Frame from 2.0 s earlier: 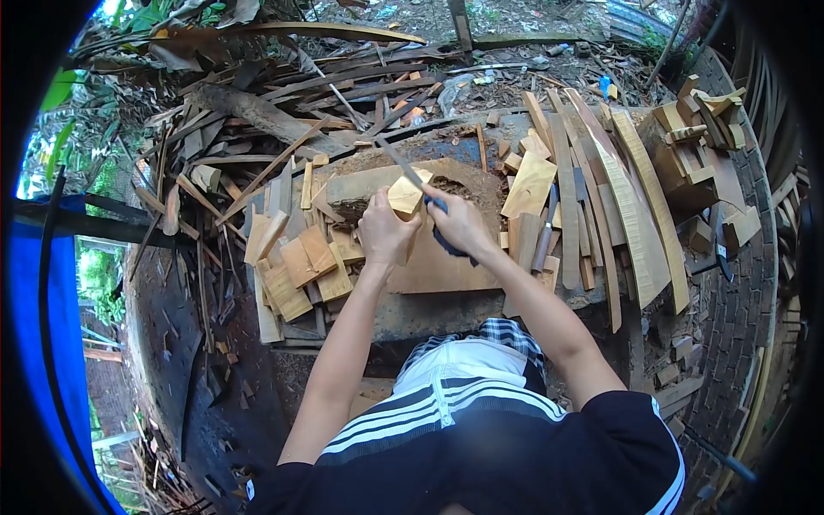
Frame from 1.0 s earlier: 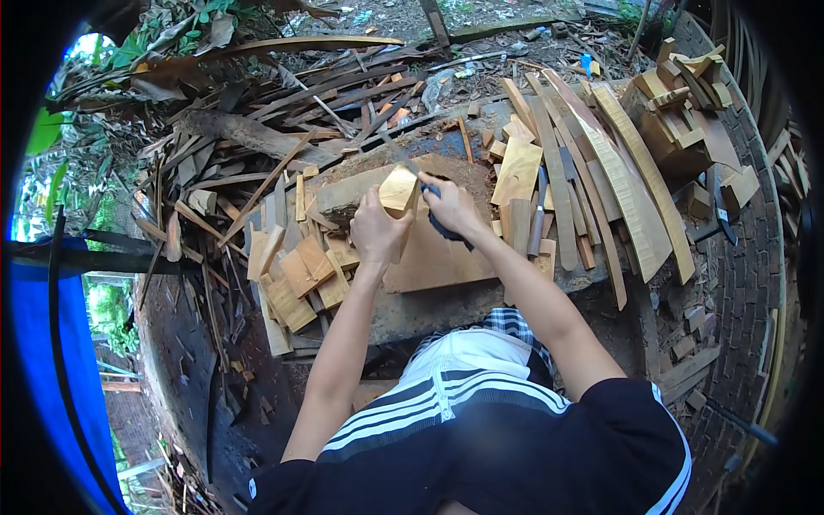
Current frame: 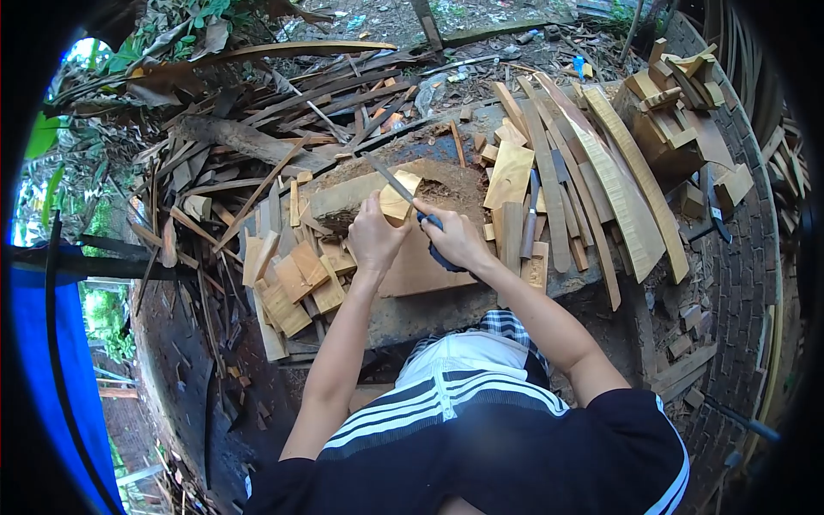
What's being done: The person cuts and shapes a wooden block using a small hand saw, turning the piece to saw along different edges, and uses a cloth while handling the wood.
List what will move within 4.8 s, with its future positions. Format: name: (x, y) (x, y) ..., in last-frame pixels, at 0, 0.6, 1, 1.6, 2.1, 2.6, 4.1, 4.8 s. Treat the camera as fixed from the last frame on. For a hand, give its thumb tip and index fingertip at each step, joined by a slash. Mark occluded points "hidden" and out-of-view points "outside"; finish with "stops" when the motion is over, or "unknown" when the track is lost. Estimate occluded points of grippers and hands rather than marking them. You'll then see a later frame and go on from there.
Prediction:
light wooden block: (399, 197) (385, 203) (377, 205) (362, 218) (363, 220) (379, 215) (400, 196) (402, 209)
small narrow-bladed hand saw: (403, 192) (388, 180) (389, 176) (345, 218) (367, 177) (398, 185) (419, 178) (454, 168)
blue cloth: (440, 252) (426, 236) (425, 231) (396, 270) (402, 235) (431, 232) (445, 230) (461, 223)
left hand: (408, 218)/(379, 193) (398, 219)/(366, 199) (386, 218)/(352, 203) (367, 245)/(335, 219) (384, 250)/(345, 212) (398, 249)/(344, 197) (410, 223)/(382, 194) (406, 238)/(379, 204)
right hand: (425, 221)/(417, 202) (408, 206)/(398, 188) (407, 201)/(402, 186) (373, 247)/(363, 227) (383, 208)/(378, 193) (415, 202)/(410, 183) (430, 196)/(426, 179) (454, 189)/(458, 175)

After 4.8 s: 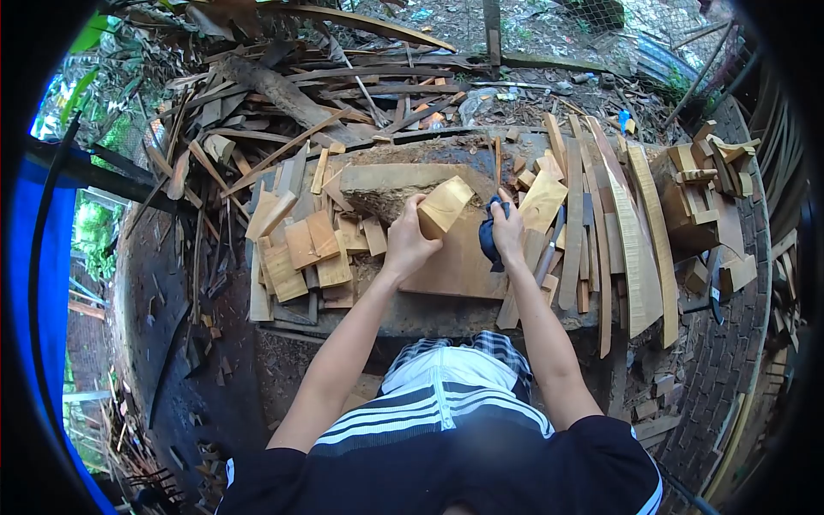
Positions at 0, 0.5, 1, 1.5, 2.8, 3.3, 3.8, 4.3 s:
light wooden block: (443, 207) (427, 196) (431, 192) (428, 192) (431, 215) (434, 221) (445, 235) (453, 241)
small narrow-bladed hand saw: (498, 183) (424, 188) (436, 181) (450, 183) (451, 179) (489, 187) (493, 209) (470, 225)
blue cloth: (489, 237) (453, 259) (454, 258) (458, 252) (466, 250) (489, 244) (494, 265) (482, 283)
left hand: (438, 237)/(422, 196) (429, 223)/(405, 190) (438, 215)/(412, 181) (434, 216)/(411, 186) (431, 244)/(411, 205) (431, 254)/(414, 214) (449, 270)/(465, 236) (457, 286)/(444, 220)
right hand: (493, 203)/(499, 191) (447, 238)/(445, 211) (452, 230)/(454, 202) (456, 218)/(458, 198) (463, 226)/(465, 202) (485, 210)/(486, 192) (495, 234)/(499, 218) (482, 265)/(484, 243)

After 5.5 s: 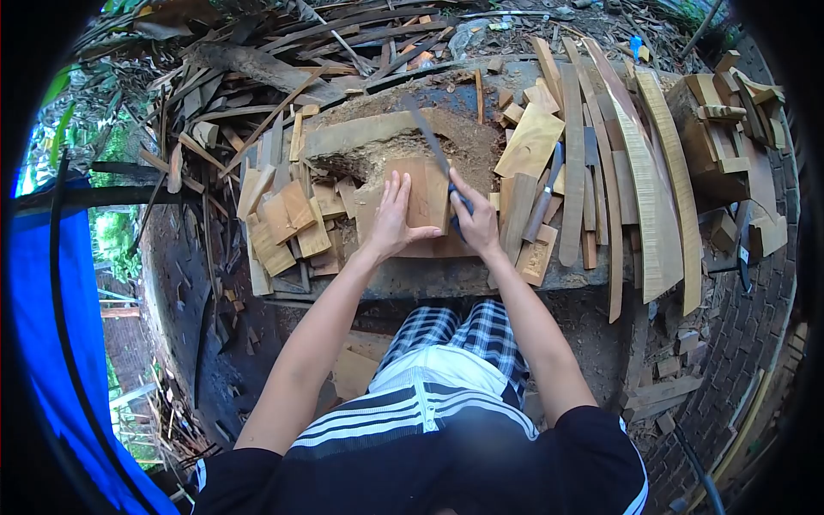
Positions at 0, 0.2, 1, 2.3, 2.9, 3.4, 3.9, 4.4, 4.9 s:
light wooden block: (416, 196) (419, 193) (413, 184) (353, 164) (347, 154) (354, 158) (361, 156) (383, 159) (391, 187)
small narrow-bladed hand saw: (439, 154) (462, 138) (462, 187) (341, 153) (342, 133) (379, 126) (374, 125) (398, 141) (406, 147)
blue cloth: (458, 216) (470, 196) (465, 241) (388, 211) (386, 204) (409, 193) (412, 187) (431, 201) (435, 222)
left hand: (439, 236)/(400, 174) (440, 233)/(403, 172) (434, 233)/(420, 168) (366, 195)/(334, 156) (358, 183)/(330, 148) (364, 191)/(339, 152) (369, 185)/(345, 141) (381, 190)/(367, 140) (389, 215)/(390, 159)
right hand: (454, 193)/(454, 168) (469, 160)/(471, 141) (465, 210)/(455, 206) (375, 190)/(369, 165) (371, 171)/(369, 147) (395, 159)/(396, 139) (399, 153)/(399, 133) (421, 177)/(421, 150) (425, 183)/(425, 161)

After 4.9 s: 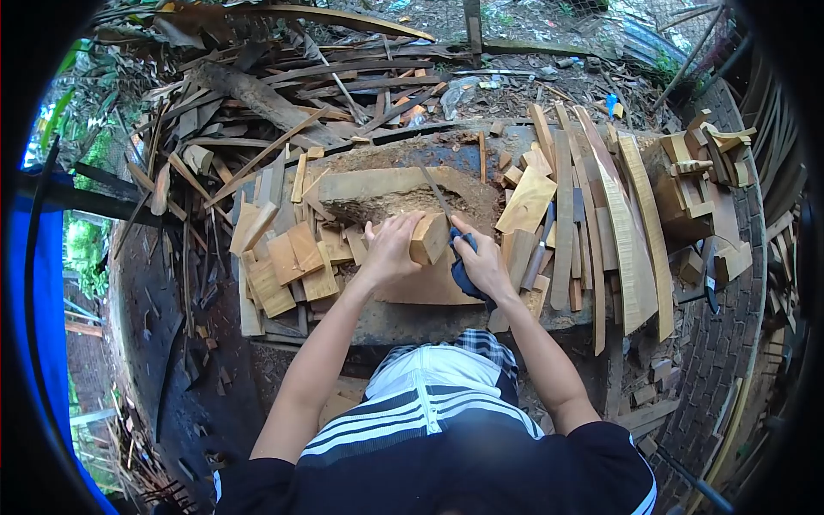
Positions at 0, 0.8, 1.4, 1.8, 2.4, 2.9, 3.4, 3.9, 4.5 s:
light wooden block: (422, 238) (432, 248) (445, 242) (444, 238) (447, 232) (450, 233) (448, 229) (449, 233) (445, 240)
small narrow-bladed hand saw: (442, 203) (461, 230) (475, 240) (473, 219) (476, 222) (475, 213) (473, 205) (475, 221) (471, 224)
blue cloth: (463, 272) (471, 305) (481, 297) (479, 290) (483, 297) (483, 288) (478, 276) (480, 299) (475, 295)
left hand: (418, 264)/(424, 213) (432, 278)/(449, 236) (450, 263)/(454, 220) (453, 254)/(451, 212) (457, 250)/(454, 209) (456, 250)/(455, 209) (454, 246)/(453, 208) (455, 249)/(453, 209) (442, 264)/(454, 218)
right hand: (458, 237)/(455, 217) (473, 275)/(471, 253) (484, 269)/(481, 249) (483, 261)/(478, 239) (482, 265)/(480, 240) (484, 255)/(478, 232) (482, 243)/(476, 221) (483, 263)/(478, 241) (478, 263)/(475, 243)

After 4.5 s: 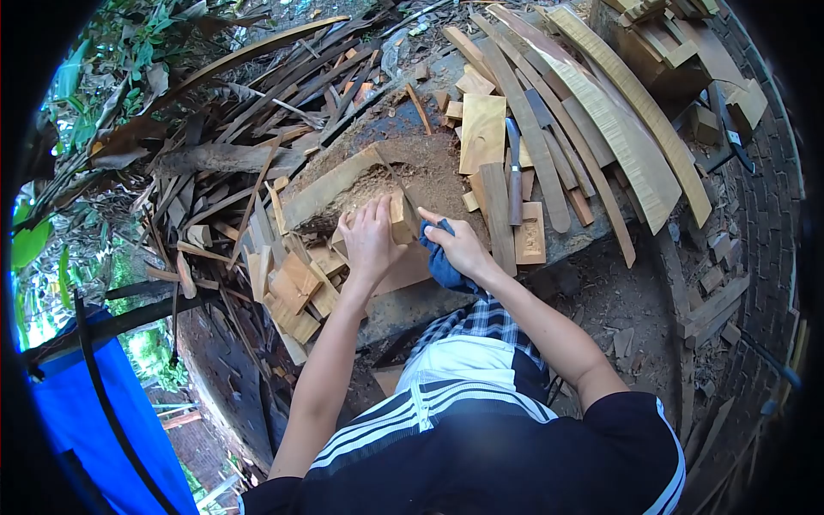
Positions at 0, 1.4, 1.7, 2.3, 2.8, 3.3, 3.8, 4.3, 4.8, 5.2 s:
light wooden block: (389, 221) (383, 227) (382, 227) (384, 226) (381, 205) (342, 214) (367, 203) (375, 204) (380, 208) (381, 209)
small narrow-bladed hand saw: (406, 193) (417, 202) (411, 196) (416, 183) (419, 178) (328, 212) (380, 179) (353, 203) (389, 185) (387, 187)
blue cloth: (442, 263) (438, 260) (433, 256) (437, 243) (445, 238) (389, 261) (423, 231) (408, 281) (425, 247) (425, 255)
left hand: (399, 245)/(385, 196) (404, 265)/(395, 215) (403, 267)/(393, 217) (402, 264)/(393, 217) (380, 238)/(362, 186) (360, 238)/(322, 210) (372, 225)/(347, 188) (380, 232)/(357, 191) (385, 232)/(361, 192) (387, 236)/(361, 195)
right hand: (427, 230)/(422, 208) (430, 228)/(428, 208) (426, 222)/(424, 206) (429, 213)/(429, 195) (429, 206)/(429, 181) (366, 248)/(356, 223) (392, 202)/(390, 178) (386, 248)/(380, 216) (403, 213)/(401, 191) (404, 220)/(401, 195)

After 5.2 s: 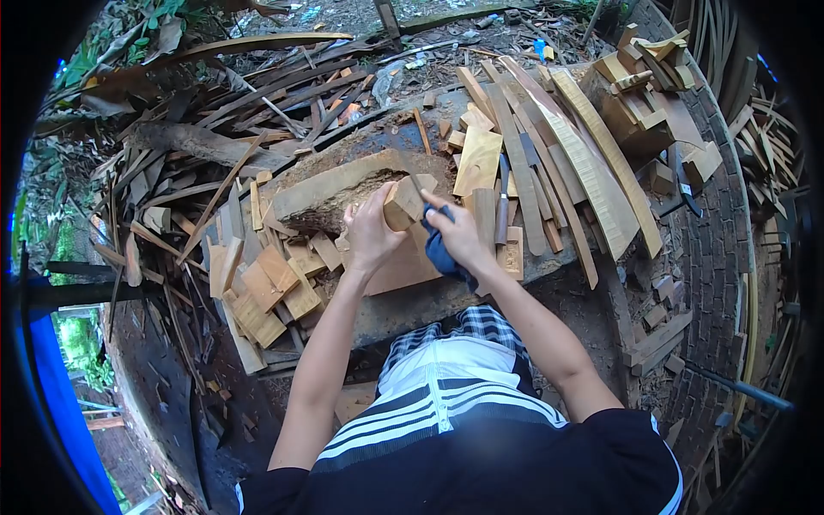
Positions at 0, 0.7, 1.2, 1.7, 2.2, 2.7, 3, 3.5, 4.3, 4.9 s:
light wooden block: (406, 202) (391, 202) (389, 199) (399, 202) (394, 199) (398, 199) (397, 202) (402, 202) (391, 205) (388, 202)
small narrow-bladed hand saw: (416, 183) (396, 185) (381, 193) (410, 177) (396, 190) (415, 181) (414, 182) (423, 174) (428, 191) (388, 189)
blue cloth: (440, 250) (427, 251) (428, 267) (435, 241) (429, 262) (437, 243) (439, 251) (439, 231) (444, 247) (425, 261)
left hand: (404, 229)/(390, 185) (396, 227)/(373, 184) (393, 229)/(372, 187) (401, 221)/(384, 181) (397, 225)/(379, 181) (399, 225)/(382, 181) (397, 226)/(382, 185) (398, 221)/(383, 179) (392, 228)/(372, 189) (390, 228)/(369, 186)
right hand: (429, 214)/(425, 193) (414, 217)/(407, 197) (409, 235)/(400, 212) (424, 200)/(417, 182) (417, 227)/(408, 205) (425, 208)/(417, 189) (428, 212)/(424, 192) (429, 192)/(426, 176) (439, 214)/(436, 198) (412, 222)/(407, 199)

